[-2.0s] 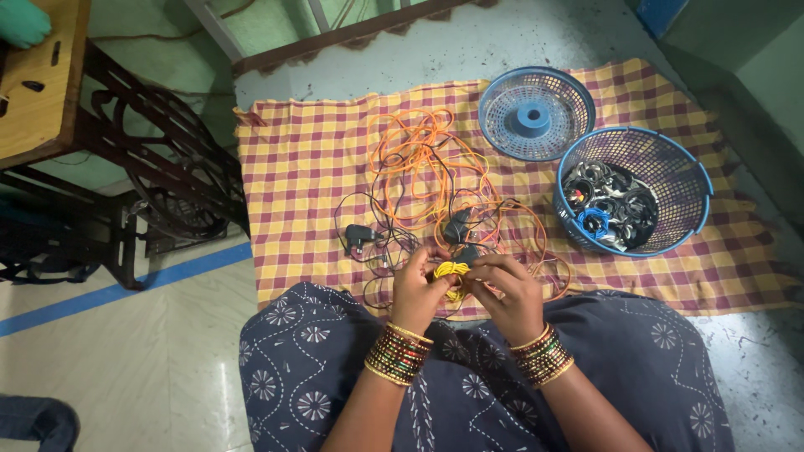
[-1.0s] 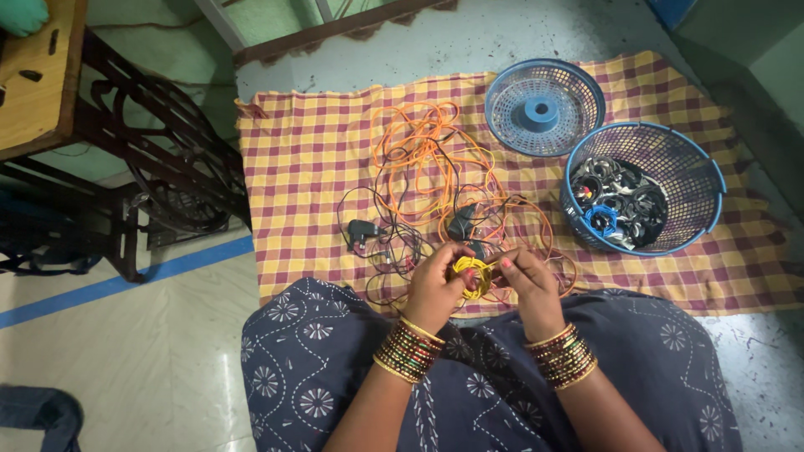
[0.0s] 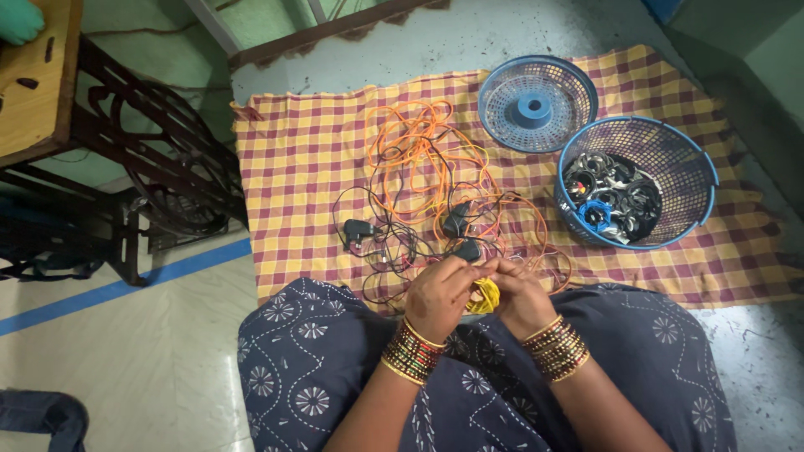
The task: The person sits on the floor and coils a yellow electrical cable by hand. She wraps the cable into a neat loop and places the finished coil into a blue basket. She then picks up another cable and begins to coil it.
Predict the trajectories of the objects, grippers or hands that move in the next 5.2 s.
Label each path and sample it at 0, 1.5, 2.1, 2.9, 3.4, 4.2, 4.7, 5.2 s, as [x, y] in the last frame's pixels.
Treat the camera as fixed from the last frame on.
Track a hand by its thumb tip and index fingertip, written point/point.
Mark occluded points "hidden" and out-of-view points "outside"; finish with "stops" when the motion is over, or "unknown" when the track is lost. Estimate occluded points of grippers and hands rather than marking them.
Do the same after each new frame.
coiled yellow cable: [482, 296] [449, 272] [458, 269] [482, 294] [481, 290] [467, 288] [469, 277] [470, 281]
left hand: [467, 282]/[484, 270] [456, 273]/[459, 275] [462, 265]/[469, 270] [479, 282]/[471, 269] [489, 284]/[470, 268] [479, 277]/[456, 272] [472, 274]/[461, 256] [461, 267]/[468, 258]
right hand: [491, 274]/[483, 273] [468, 282]/[467, 272] [485, 267]/[484, 266] [497, 269]/[490, 276] [496, 266]/[492, 263] [473, 286]/[467, 275] [484, 272]/[477, 270] [489, 282]/[478, 278]

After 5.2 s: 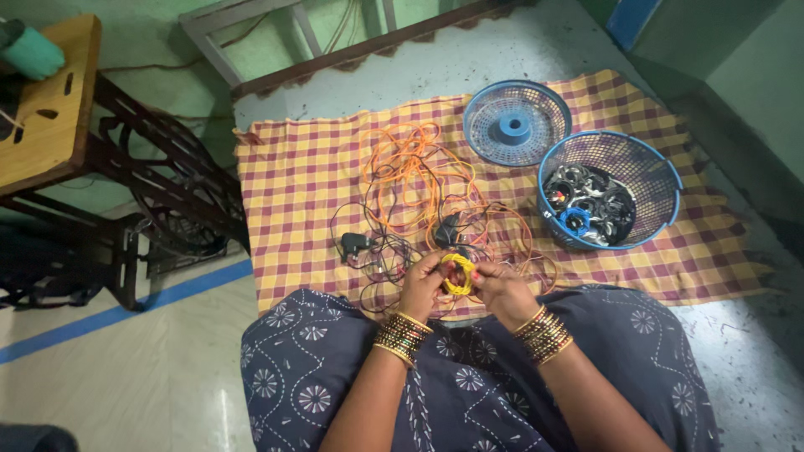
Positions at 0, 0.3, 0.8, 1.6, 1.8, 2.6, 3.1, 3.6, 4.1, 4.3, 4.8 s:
coiled yellow cable: [457, 274] [455, 275] [531, 222] [618, 219] [620, 219] hidden hidden [617, 220] stops
thin yellow cable: hidden hidden hidden hidden hidden hidden [393, 215] [398, 217] [413, 218] [440, 226] [469, 238]
left hand: [449, 264]/[457, 255] [449, 266]/[457, 256] [495, 259]/[480, 216] [490, 225]/[483, 214] [479, 226]/[475, 223] [411, 224]/[426, 245] [391, 216]/[402, 224] [376, 216]/[398, 221] [405, 217]/[412, 214] [439, 241]/[440, 227] [441, 236]/[437, 234]
right hand: [476, 275]/[465, 272] [468, 279]/[459, 283] [547, 234]/[543, 228] [629, 207]/[627, 204] [631, 211]/[618, 204] [593, 220]/[616, 213] [558, 203]/[567, 193] [415, 234]/[419, 234] [420, 244]/[422, 230] [448, 251]/[442, 237] [508, 257]/[500, 250]

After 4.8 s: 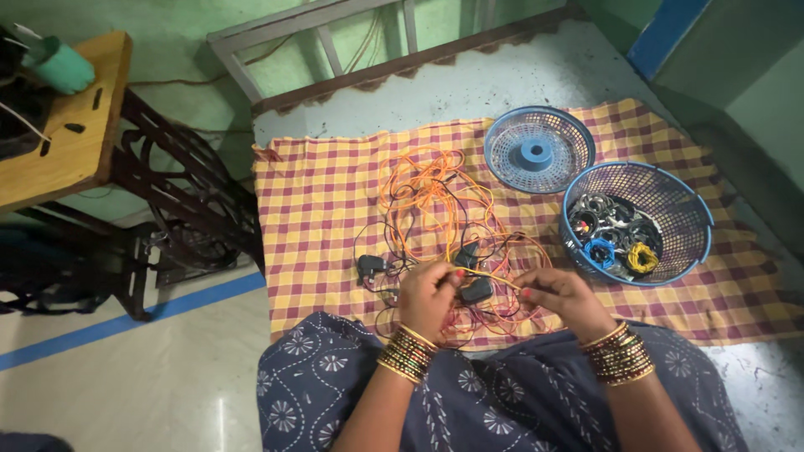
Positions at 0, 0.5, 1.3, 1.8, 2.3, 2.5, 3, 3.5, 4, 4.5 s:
thin yellow cable: [486, 275] [457, 264] [488, 275] [479, 287] [470, 284] [471, 302] [458, 291] [467, 289] [438, 269] [471, 274]
left hand: [458, 274]/[453, 271] [413, 252]/[410, 251] [469, 284]/[467, 266] [474, 282]/[478, 279] [461, 275]/[466, 274] [478, 289]/[474, 286] [450, 275]/[447, 266] [472, 281]/[475, 278] [341, 265]/[338, 263] [464, 271]/[445, 250]
right hand: [526, 295]/[517, 287] [519, 303]/[509, 294] [530, 271]/[518, 281] [487, 300]/[480, 302] [481, 300]/[481, 300] [475, 297]/[469, 299] [466, 299]/[464, 312] [473, 297]/[464, 299] [510, 270]/[509, 276] [499, 292]/[497, 289]

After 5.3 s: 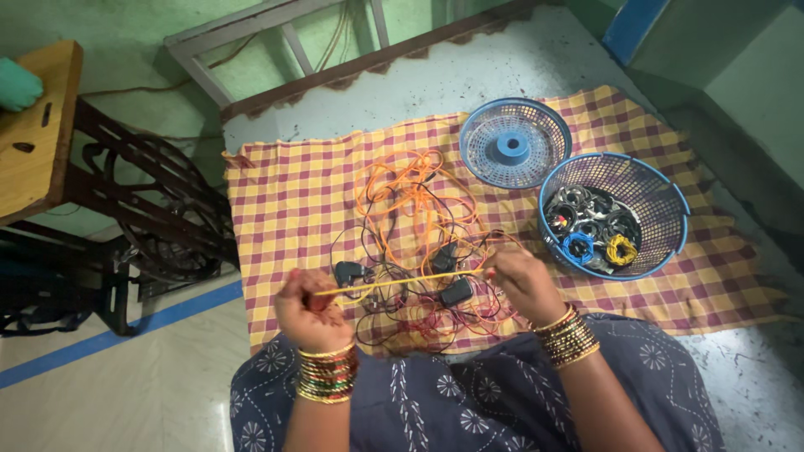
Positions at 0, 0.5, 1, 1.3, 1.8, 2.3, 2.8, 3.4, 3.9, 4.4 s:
thin yellow cable: [400, 281] [456, 271] [453, 301] [475, 336] [436, 227] [466, 299] [462, 289] [442, 263] [461, 264] [471, 287]
left hand: [293, 277]/[309, 297] [451, 282]/[439, 281] [464, 319]/[437, 336] [490, 414]/[465, 403] [382, 289]/[361, 283] [484, 302]/[471, 271] [445, 288]/[428, 307] [422, 277]/[424, 275] [458, 288]/[452, 283] [464, 298]/[474, 298]
right hand: [492, 273]/[495, 273] [469, 289]/[470, 287] [454, 290]/[451, 285] [471, 281]/[463, 275] [509, 246]/[503, 250] [477, 304]/[470, 298] [489, 284]/[492, 285] [488, 265]/[478, 270] [488, 272]/[481, 280] [488, 273]/[483, 281]

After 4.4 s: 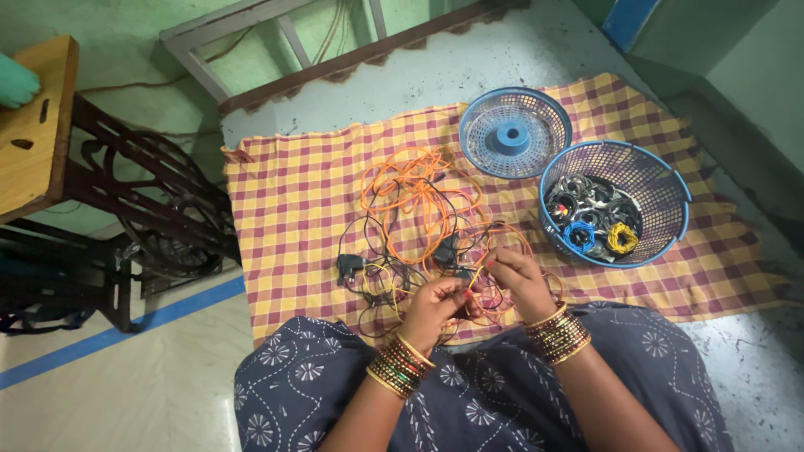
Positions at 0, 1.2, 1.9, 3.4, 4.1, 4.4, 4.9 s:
thin yellow cable: [474, 280] [449, 275] [432, 271] [472, 295] [441, 270] [417, 267] [429, 268]
left hand: [467, 291]/[477, 290] [454, 289]/[461, 265] [433, 272]/[438, 244] [463, 302]/[483, 299] [425, 269]/[450, 258] [375, 252]/[422, 239] [415, 274]/[432, 253]
right hand: [490, 265]/[485, 274] [469, 275]/[457, 271] [441, 306]/[443, 305] [476, 282]/[479, 284] [460, 294]/[446, 280] [447, 307]/[449, 316] [461, 305]/[459, 305]

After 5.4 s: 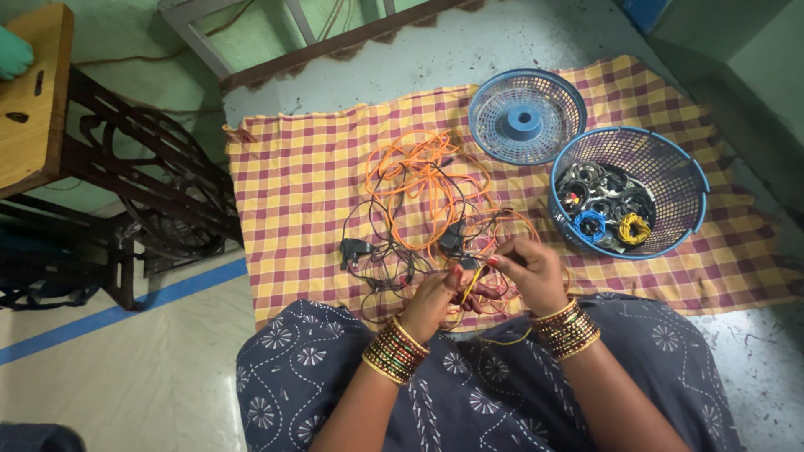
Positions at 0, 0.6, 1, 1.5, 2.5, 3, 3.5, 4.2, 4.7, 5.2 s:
thin yellow cable: [472, 282] [478, 277] [431, 248] [427, 246] [475, 271] [434, 246] [435, 248] [478, 280] [467, 259] [422, 243]
left hand: [455, 266]/[491, 282] [475, 297]/[496, 276] [433, 266]/[440, 224] [412, 248]/[428, 223] [471, 282]/[492, 270] [438, 262]/[444, 227] [435, 261]/[447, 232] [479, 290]/[489, 293] [467, 272]/[482, 259] [425, 245]/[426, 217]
right hand: [491, 261]/[494, 260] [489, 268]/[484, 268] [457, 280]/[443, 278] [465, 288]/[462, 292] [488, 259]/[482, 263] [451, 291]/[443, 284] [463, 290]/[466, 288] [486, 274]/[496, 268] [484, 264]/[474, 266] [455, 294]/[453, 301]

